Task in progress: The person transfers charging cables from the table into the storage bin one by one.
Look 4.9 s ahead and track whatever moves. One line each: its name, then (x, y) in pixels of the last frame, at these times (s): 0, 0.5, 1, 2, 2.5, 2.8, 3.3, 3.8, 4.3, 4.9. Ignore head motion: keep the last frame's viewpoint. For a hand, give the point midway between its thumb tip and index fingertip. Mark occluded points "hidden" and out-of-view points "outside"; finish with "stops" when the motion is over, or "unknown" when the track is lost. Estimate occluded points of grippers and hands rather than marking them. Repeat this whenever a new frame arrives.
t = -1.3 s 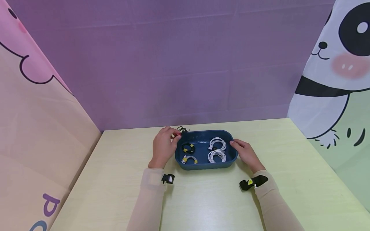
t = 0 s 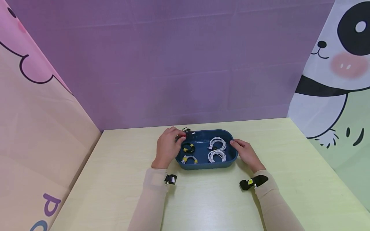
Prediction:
black coiled cable with red tie: (186, 133) (188, 133) (191, 135) (197, 139) (200, 142) (202, 143) (203, 145) (204, 146) stops
left hand: (180, 136) (182, 136) (185, 138) (192, 142) (194, 144) (195, 145) (197, 147) (197, 148) stops

